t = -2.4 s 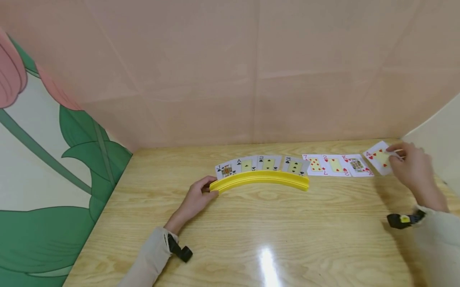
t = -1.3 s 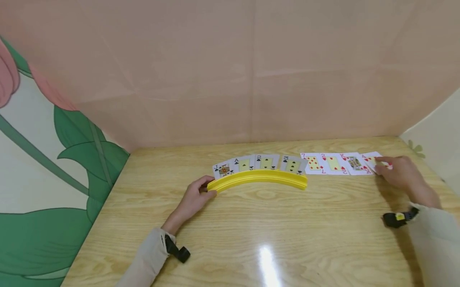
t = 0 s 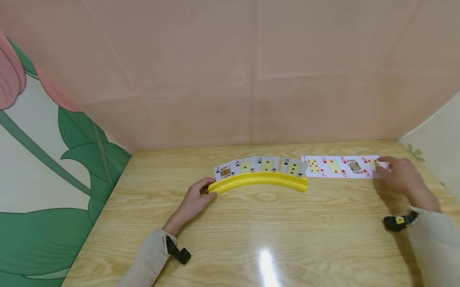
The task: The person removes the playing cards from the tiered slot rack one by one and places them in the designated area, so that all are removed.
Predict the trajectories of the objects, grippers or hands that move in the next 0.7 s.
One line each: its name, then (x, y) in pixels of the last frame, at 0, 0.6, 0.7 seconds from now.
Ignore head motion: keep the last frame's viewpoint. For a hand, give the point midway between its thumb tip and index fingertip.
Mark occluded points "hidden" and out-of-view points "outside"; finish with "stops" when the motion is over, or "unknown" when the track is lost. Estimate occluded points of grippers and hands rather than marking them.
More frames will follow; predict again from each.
right hand: (386, 163) (373, 148) (368, 146)

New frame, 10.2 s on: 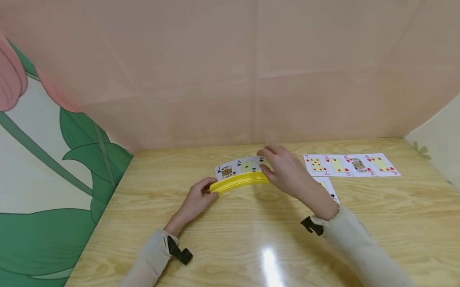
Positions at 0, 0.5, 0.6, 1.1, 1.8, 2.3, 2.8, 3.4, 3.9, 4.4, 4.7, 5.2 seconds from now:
two of spades playing card: (264, 163) (265, 163) (266, 163) (267, 163) (271, 159) (274, 160) (283, 166) (296, 170) (308, 172) (316, 175) (330, 184) (345, 195)
right hand: (267, 161) (274, 158) (276, 158) (278, 158) (281, 154) (285, 155) (295, 163) (309, 167) (322, 169) (326, 170) (338, 175) (349, 188)

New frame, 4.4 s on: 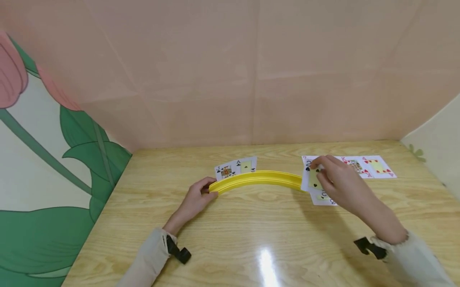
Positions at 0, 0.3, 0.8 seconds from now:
two of spades playing card: (315, 176) (328, 185) (342, 196)
right hand: (324, 171) (337, 176) (346, 189)

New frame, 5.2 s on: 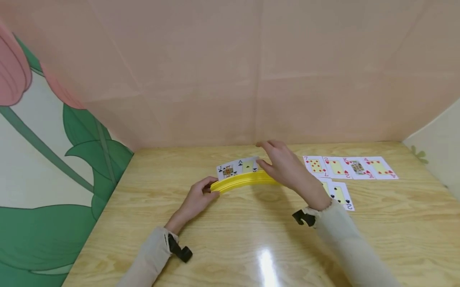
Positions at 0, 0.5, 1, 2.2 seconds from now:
right hand: (264, 155) (259, 169) (260, 170) (258, 166)

